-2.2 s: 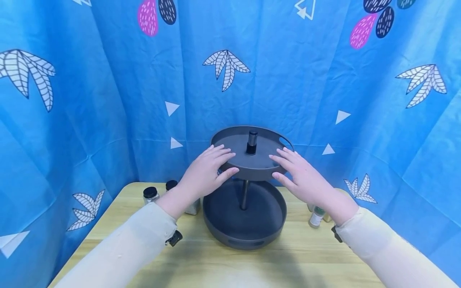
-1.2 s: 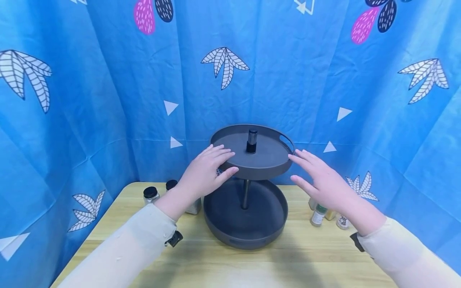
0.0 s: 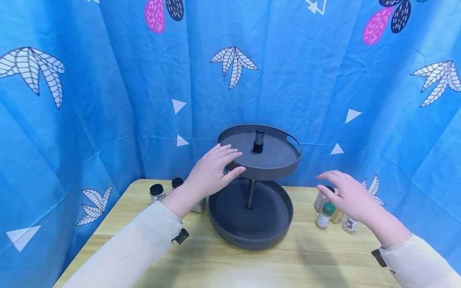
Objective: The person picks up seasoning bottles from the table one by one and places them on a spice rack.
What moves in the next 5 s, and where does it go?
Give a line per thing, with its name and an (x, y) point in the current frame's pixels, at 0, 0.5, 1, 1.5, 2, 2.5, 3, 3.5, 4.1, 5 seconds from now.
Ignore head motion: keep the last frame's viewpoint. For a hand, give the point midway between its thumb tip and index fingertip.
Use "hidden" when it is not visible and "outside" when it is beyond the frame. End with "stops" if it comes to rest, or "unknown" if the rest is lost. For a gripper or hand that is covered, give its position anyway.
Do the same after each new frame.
right hand: (315, 183) (321, 190) (322, 194) (321, 199) (321, 203) stops

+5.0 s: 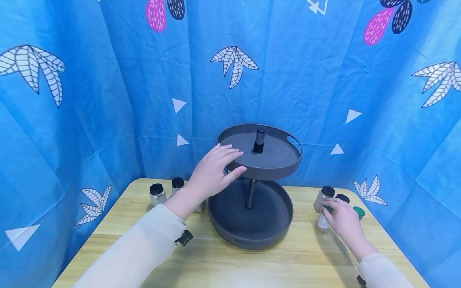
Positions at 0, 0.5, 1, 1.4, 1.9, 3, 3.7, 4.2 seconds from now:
green-capped spice bottle with white label: (325, 218) (326, 214) (328, 209) (329, 205) (328, 199) (323, 176) (322, 158) (319, 145)
right hand: (320, 207) (322, 203) (325, 196) (327, 190) (325, 184) (326, 159) (328, 139) (324, 126)

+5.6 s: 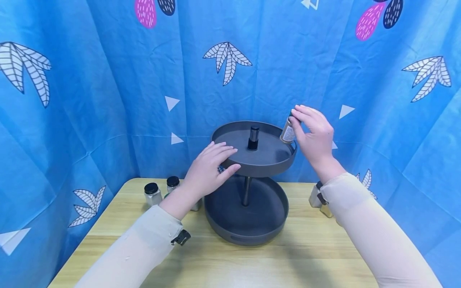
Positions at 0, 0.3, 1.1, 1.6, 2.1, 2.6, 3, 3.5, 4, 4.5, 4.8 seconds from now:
right hand: (289, 113) (286, 115) (281, 121) (281, 120) (281, 120) (281, 119) (280, 119) (281, 119) (285, 117) (289, 120) (292, 123)

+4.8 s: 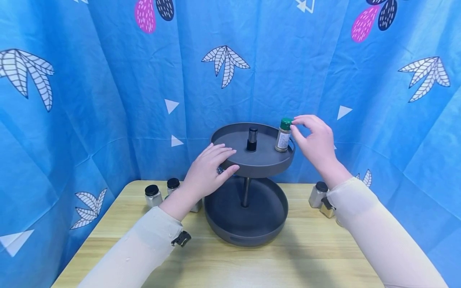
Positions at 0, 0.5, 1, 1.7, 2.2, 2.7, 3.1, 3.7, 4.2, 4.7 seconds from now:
right hand: (290, 123) (293, 130) (297, 140) (301, 149) (304, 154) (307, 160) (310, 165) (313, 173) (316, 178) (321, 183)

